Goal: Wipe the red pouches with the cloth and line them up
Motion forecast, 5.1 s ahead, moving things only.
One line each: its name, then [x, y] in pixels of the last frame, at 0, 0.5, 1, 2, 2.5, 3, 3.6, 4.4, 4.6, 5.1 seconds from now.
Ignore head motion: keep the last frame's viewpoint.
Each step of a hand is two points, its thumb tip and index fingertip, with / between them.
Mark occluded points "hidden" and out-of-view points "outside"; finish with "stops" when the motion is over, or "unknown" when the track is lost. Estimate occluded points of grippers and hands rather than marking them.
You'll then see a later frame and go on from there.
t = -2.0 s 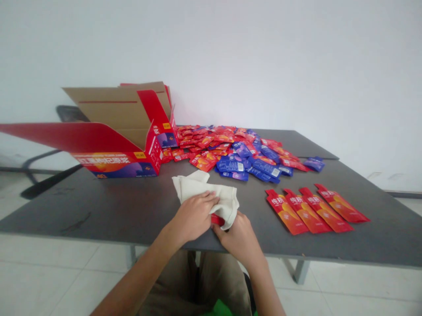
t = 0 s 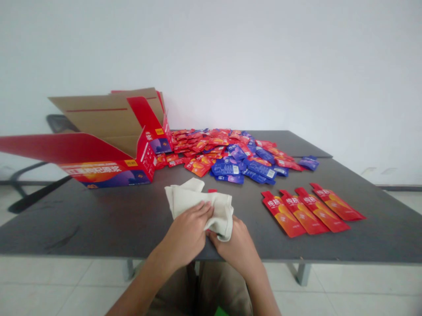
white cloth: [199, 205] [197, 207] [196, 209] [198, 202] [183, 207] [158, 204] [158, 205] [198, 206] stops
left hand: [201, 224]/[217, 207] [199, 227]/[217, 210] [197, 229]/[216, 211] [199, 223]/[215, 207] [170, 224]/[189, 203] [155, 220]/[173, 206] [155, 222]/[172, 208] [198, 228]/[213, 210] [193, 227]/[210, 209] [195, 230]/[211, 213]
right hand: [214, 230]/[209, 223] [214, 231]/[208, 223] [214, 232]/[208, 223] [213, 230]/[209, 221] [212, 232]/[211, 207] [199, 216]/[202, 199] [213, 208]/[214, 194] [210, 233]/[205, 225] [209, 233]/[205, 222] [209, 232]/[204, 226]

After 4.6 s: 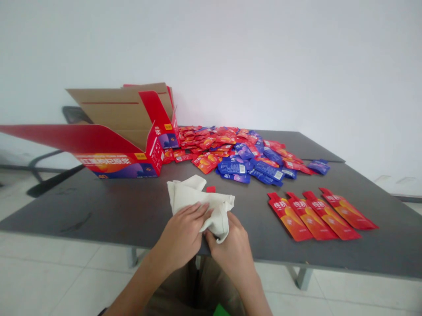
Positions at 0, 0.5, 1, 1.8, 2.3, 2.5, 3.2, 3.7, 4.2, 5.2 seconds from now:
white cloth: [200, 203] [201, 204] [201, 202] [201, 204] [200, 203] [200, 192] [200, 204] [201, 203] [201, 202] [170, 201]
red pouch: [211, 209] [211, 209] [212, 209] [211, 208] [211, 207] [212, 219] [211, 208] [211, 208] [211, 207] [207, 210]
left hand: [198, 224]/[215, 207] [200, 227]/[216, 211] [201, 222]/[217, 207] [201, 223]/[218, 208] [200, 224]/[218, 209] [202, 210]/[214, 197] [200, 226]/[218, 210] [201, 223]/[219, 208] [201, 222]/[217, 207] [160, 216]/[178, 200]
right hand: [214, 230]/[210, 219] [213, 229]/[209, 223] [214, 230]/[210, 223] [215, 230]/[210, 224] [214, 230]/[210, 223] [210, 231]/[210, 218] [214, 230]/[211, 223] [215, 231]/[210, 222] [214, 230]/[211, 220] [205, 226]/[219, 201]

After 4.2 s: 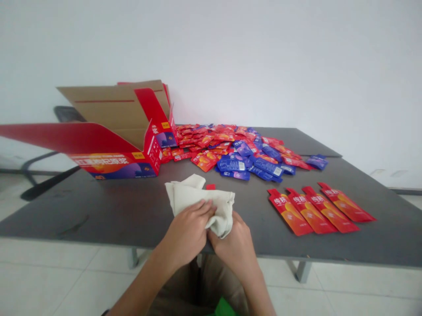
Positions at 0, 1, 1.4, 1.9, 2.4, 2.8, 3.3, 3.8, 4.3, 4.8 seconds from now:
white cloth: [200, 201] [169, 202] [169, 201] [169, 201] [171, 201] [170, 201] [169, 201] stops
red pouch: [211, 206] [208, 209] [205, 200] [256, 213] [258, 214] [265, 212] stops
red pouch: [203, 162] [203, 162] [203, 162] [203, 162] [203, 162] [203, 162] [203, 162] [199, 161] [214, 188] [215, 214]
left hand: [201, 222]/[217, 206] [159, 218]/[177, 201] [159, 217]/[177, 201] [160, 218]/[177, 201] [160, 218]/[177, 201] [159, 219]/[177, 202] [160, 218]/[178, 201] [165, 215]/[177, 203] [163, 218]/[177, 202] [158, 207]/[174, 193]
right hand: [215, 229]/[211, 220] [205, 226]/[219, 200] [213, 206]/[210, 198] [260, 202]/[258, 195] [255, 213]/[250, 199] [265, 213]/[257, 199] [209, 169]/[206, 160] [199, 167]/[198, 160] [218, 196]/[214, 185] [217, 224]/[218, 208]

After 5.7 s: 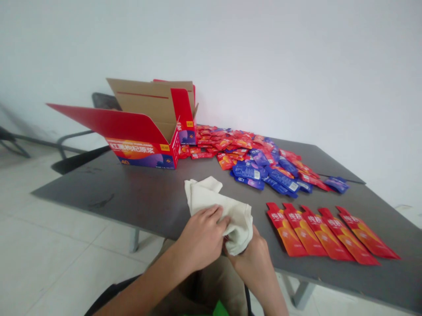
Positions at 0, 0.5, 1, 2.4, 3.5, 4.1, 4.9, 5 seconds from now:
white cloth: [219, 209] [221, 210] [222, 211] [219, 212] [215, 201] [212, 193] [215, 200] [211, 192]
red pouch: hidden hidden hidden [228, 215] [226, 228] [227, 224] stops
left hand: [224, 230]/[231, 216] [226, 233]/[235, 218] [224, 235]/[235, 219] [224, 237]/[238, 223] [218, 218]/[229, 207] [219, 214]/[228, 205] [218, 218]/[228, 207] [215, 211]/[226, 201]
right hand: [232, 239]/[226, 230] [231, 241]/[226, 232] [231, 241]/[225, 231] [232, 243]/[226, 232] [228, 240]/[227, 222] [228, 239]/[227, 221] [229, 239]/[227, 222] [227, 239]/[228, 217]

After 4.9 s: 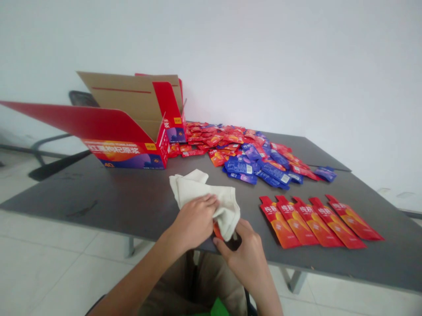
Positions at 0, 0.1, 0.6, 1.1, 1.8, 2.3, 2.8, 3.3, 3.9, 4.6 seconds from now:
white cloth: [206, 198] [202, 191] [200, 188] [194, 185] [165, 196] [165, 194] [177, 189] [199, 203] [201, 204] [197, 186]
red pouch: [218, 224] [219, 221] [218, 219] [216, 219] [212, 204] [222, 208] [215, 212] [216, 211] [214, 208] [214, 214]
left hand: [210, 217]/[221, 204] [207, 210]/[218, 199] [205, 206]/[216, 196] [196, 201]/[208, 193] [158, 214]/[176, 198] [159, 212]/[177, 199] [182, 194]/[194, 185] [207, 232]/[218, 213] [208, 228]/[220, 212] [206, 205]/[216, 194]
right hand: [222, 238]/[220, 220] [221, 238]/[221, 215] [220, 237]/[223, 212] [220, 237]/[225, 211] [221, 210]/[216, 206] [224, 207]/[230, 195] [219, 233]/[220, 210] [220, 234]/[217, 228] [224, 232]/[217, 226] [225, 232]/[217, 214]

